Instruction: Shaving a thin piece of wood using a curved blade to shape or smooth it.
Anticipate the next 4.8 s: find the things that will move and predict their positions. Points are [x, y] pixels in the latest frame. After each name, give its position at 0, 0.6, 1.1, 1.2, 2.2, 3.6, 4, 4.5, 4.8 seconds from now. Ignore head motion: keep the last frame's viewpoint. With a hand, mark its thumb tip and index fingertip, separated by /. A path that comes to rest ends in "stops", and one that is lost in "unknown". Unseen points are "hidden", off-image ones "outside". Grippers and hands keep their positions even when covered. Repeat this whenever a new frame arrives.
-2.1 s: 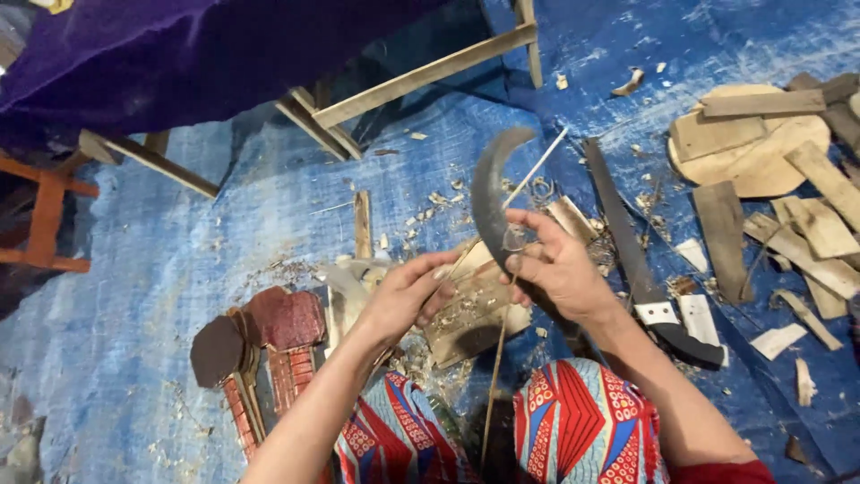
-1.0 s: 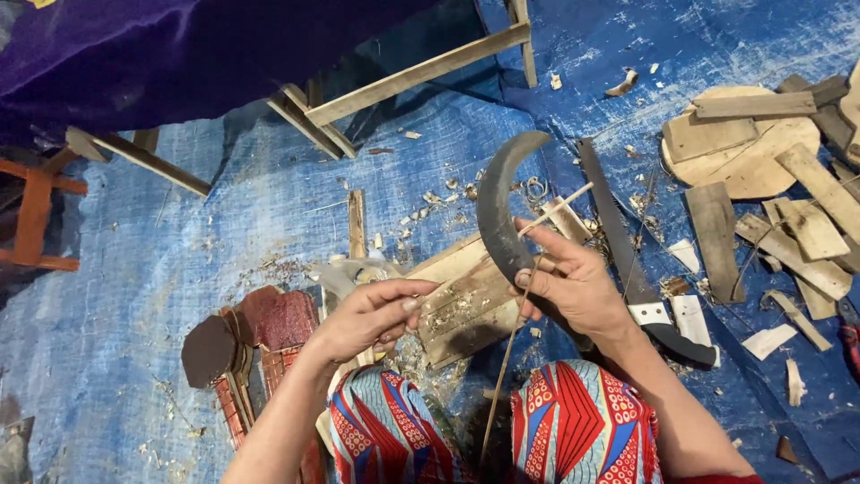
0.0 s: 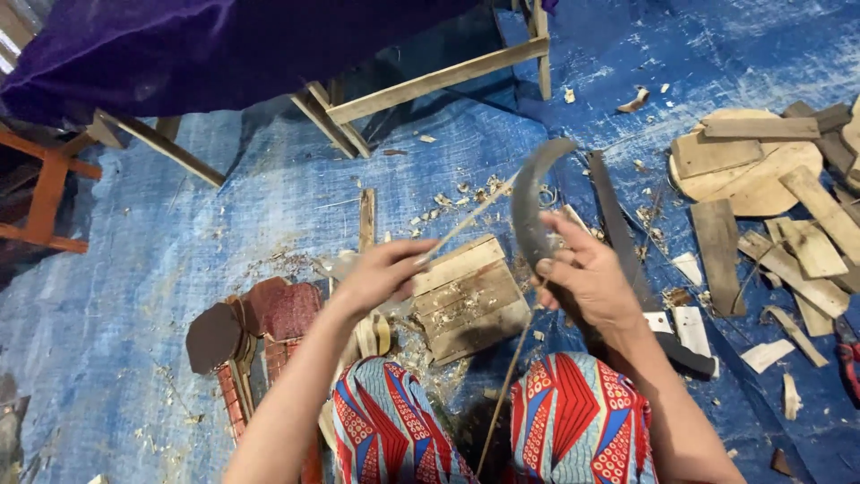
curved sickle blade: [532, 239] [565, 213] [494, 236] [500, 234] [628, 193] [529, 244] [549, 239] [517, 250] [521, 251]
thin pale wooden stick: [470, 218] [531, 213] [547, 183] [549, 183] [394, 275] [575, 225] [595, 203] [591, 193] [587, 199]
long thin wood sliver: [511, 374] [518, 377] [505, 424] stops
left hand: [423, 260]/[433, 245] [448, 248]/[464, 234] [480, 227]/[489, 223] [481, 227]/[488, 227] [381, 253]/[391, 240] [505, 287]/[505, 271] [500, 286]/[494, 258] [494, 255]/[505, 255] [488, 266]/[501, 260]
right hand: [539, 263]/[546, 210] [567, 228]/[576, 184] [503, 258]/[511, 207] [506, 256]/[513, 207] [624, 205]/[635, 170] [536, 256]/[538, 237] [554, 250]/[556, 234] [523, 267]/[525, 237] [530, 267]/[533, 235]

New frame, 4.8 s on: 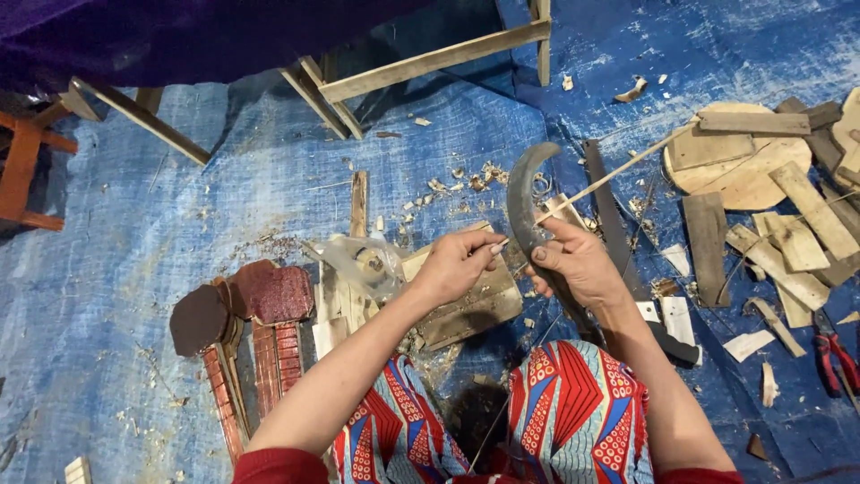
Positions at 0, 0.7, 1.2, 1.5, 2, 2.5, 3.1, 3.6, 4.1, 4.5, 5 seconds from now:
curved sickle blade: [525, 235] [620, 200] [517, 246] [557, 229] [593, 214] [615, 209] [521, 252] [595, 222] [578, 229] [536, 251] [673, 206]
thin pale wooden stick: [595, 184] [512, 245] [578, 188] [564, 207] [540, 230] [520, 250] [588, 184] [555, 234] [548, 231] [558, 226] [507, 241]
left hand: [492, 250]/[505, 244] [422, 293]/[438, 284] [496, 257]/[507, 245] [473, 270]/[488, 256] [450, 290]/[466, 275] [435, 299]/[450, 287] [501, 250]/[513, 243] [470, 289]/[486, 276] [463, 290]/[481, 275] [475, 285]/[494, 269] [420, 309]/[434, 296]
right hand: [533, 252]/[538, 220] [618, 208]/[626, 176] [528, 263]/[532, 221] [560, 242]/[566, 209] [590, 227]/[599, 193] [620, 219]/[624, 189] [529, 269]/[532, 224] [593, 236]/[600, 204] [580, 243]/[584, 209] [545, 272]/[547, 236] [665, 215]/[668, 183]

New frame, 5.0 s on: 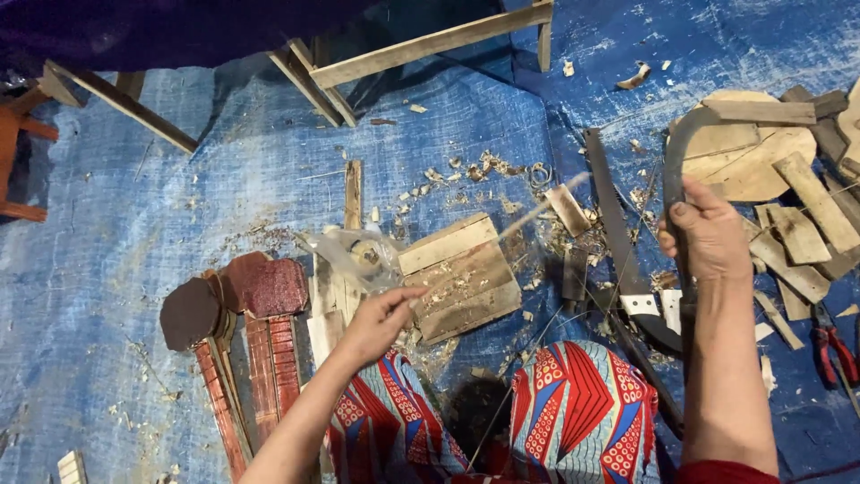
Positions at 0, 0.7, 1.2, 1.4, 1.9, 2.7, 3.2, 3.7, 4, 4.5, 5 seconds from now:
curved sickle blade: [675, 196] [539, 229] [557, 224] [600, 206] [579, 215] [518, 251] [607, 211] [532, 254] [528, 251] [544, 244] [531, 250]
thin pale wooden stick: [505, 233] [563, 198] [545, 222] [523, 250] [497, 269] [575, 196] [518, 259] [574, 218] [587, 206] [582, 216] [580, 210]
left hand: [417, 303]/[430, 290] [481, 261]/[497, 246] [449, 290]/[468, 274] [428, 311]/[447, 296] [400, 331]/[422, 317] [489, 270]/[506, 255] [414, 315]/[438, 302] [479, 283]/[495, 269] [511, 264]/[519, 264] [498, 273]/[514, 262] [502, 265]/[515, 248]
right hand: [666, 206]/[670, 173] [549, 247]/[552, 211] [566, 238]/[570, 205] [601, 217]/[608, 189] [585, 227]/[590, 202] [530, 275]/[531, 227] [613, 224]/[621, 192] [543, 271]/[542, 225] [541, 276]/[537, 231] [559, 264]/[562, 219] [541, 271]/[544, 219]

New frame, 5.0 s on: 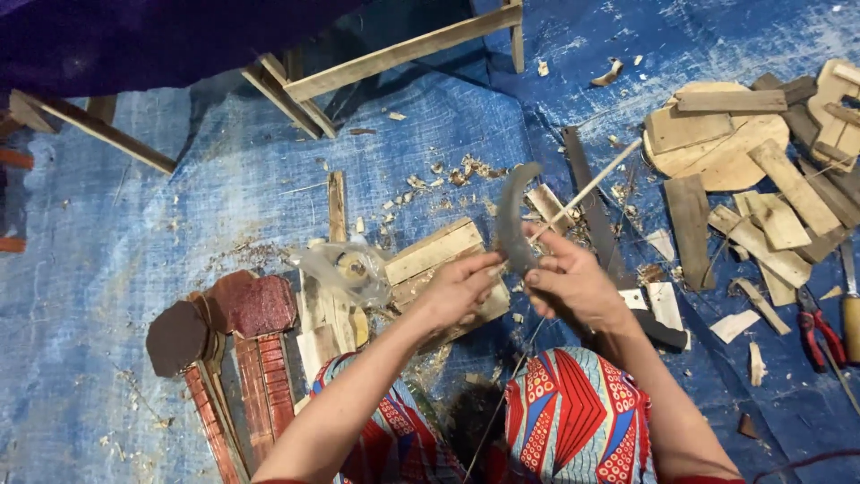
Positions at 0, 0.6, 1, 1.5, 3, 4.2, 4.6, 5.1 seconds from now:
curved sickle blade: [517, 253] [529, 244] [518, 258] [528, 254] [586, 228] [578, 241] [558, 246] [661, 198]
thin pale wooden stick: [564, 211] [551, 214] [557, 217] [563, 217] [545, 250] [516, 238] [529, 259] [445, 161]
left hand: [490, 269]/[501, 252] [477, 274]/[494, 254] [483, 278]/[500, 258] [489, 277]/[506, 258] [472, 299]/[491, 282] [440, 293]/[463, 273] [447, 310]/[477, 291] [395, 278]/[408, 253]
right hand: [528, 274]/[529, 221] [541, 260]/[545, 220] [532, 273]/[535, 231] [542, 274]/[545, 229] [586, 245]/[591, 213] [580, 256]/[584, 210] [567, 263]/[567, 235] [667, 210]/[675, 190]

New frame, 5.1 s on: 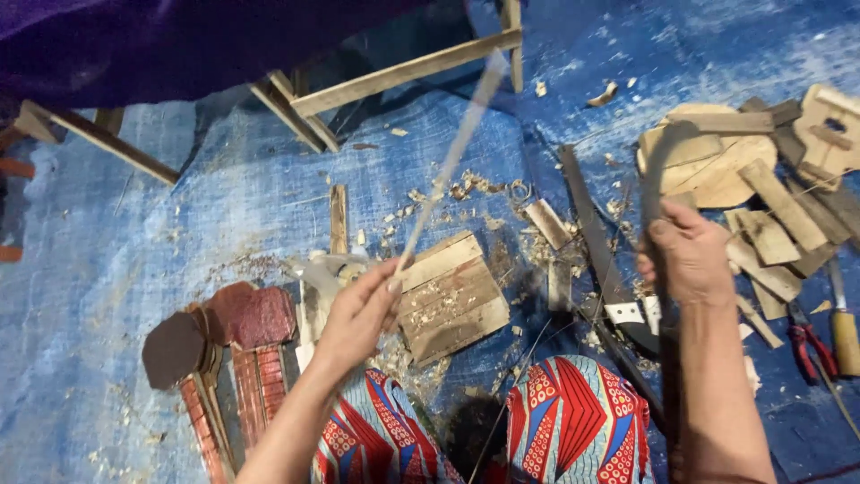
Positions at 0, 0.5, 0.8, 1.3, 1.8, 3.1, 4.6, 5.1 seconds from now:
curved sickle blade: [652, 212] [561, 210] [560, 215] [560, 206] [537, 211] [560, 189] [543, 201] [633, 153]
thin pale wooden stick: [447, 172] [397, 161] [528, 197] [574, 175] [580, 155] [604, 144] [622, 138] [469, 147]
left hand: [397, 283]/[410, 260] [494, 184]/[487, 177] [509, 203]/[496, 201] [484, 294]/[486, 279] [484, 270]/[487, 247] [480, 230]/[500, 206] [484, 226]/[498, 214] [395, 230]/[405, 215]
right hand: [658, 223]/[664, 205] [571, 228]/[561, 223] [572, 221]/[552, 192] [574, 203]/[546, 199] [538, 236]/[535, 172] [543, 219]/[563, 146] [549, 220]/[554, 163] [630, 171]/[638, 136]

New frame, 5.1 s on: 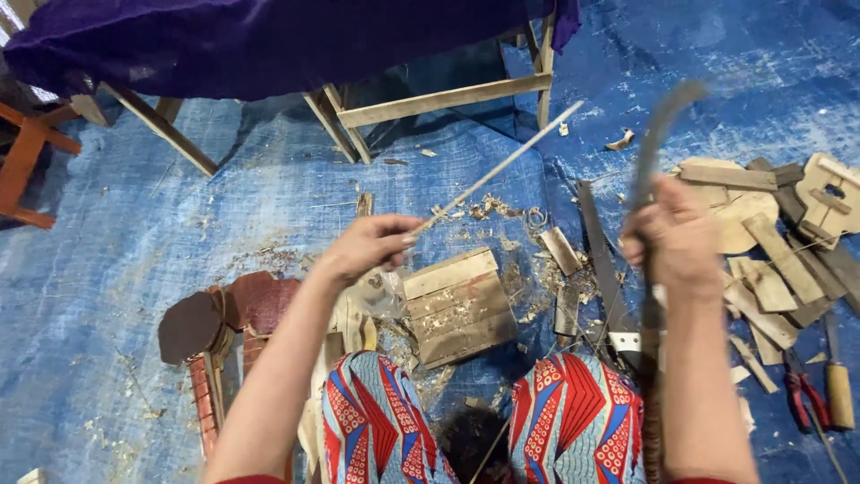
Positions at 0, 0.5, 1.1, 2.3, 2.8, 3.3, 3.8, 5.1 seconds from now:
curved sickle blade: [642, 191] [527, 225] [582, 215] [533, 226] [658, 189] [539, 230] [582, 225] [554, 235]
thin pale wooden stick: [492, 172] [637, 159] [592, 195] [642, 152] [514, 234] [626, 150] [606, 198] [630, 190]
left hand: [415, 240]/[425, 228] [510, 228]/[516, 223] [467, 258]/[482, 242] [510, 224]/[521, 218] [397, 273]/[417, 265] [506, 219]/[519, 206] [473, 247]/[494, 239] [502, 241]/[515, 241]
right hand: [639, 207]/[648, 177] [530, 251]/[537, 197] [582, 232]/[588, 188] [536, 249]/[549, 195] [657, 200]/[672, 161] [543, 252]/[555, 203] [587, 238]/[600, 198] [561, 246]/[569, 202]

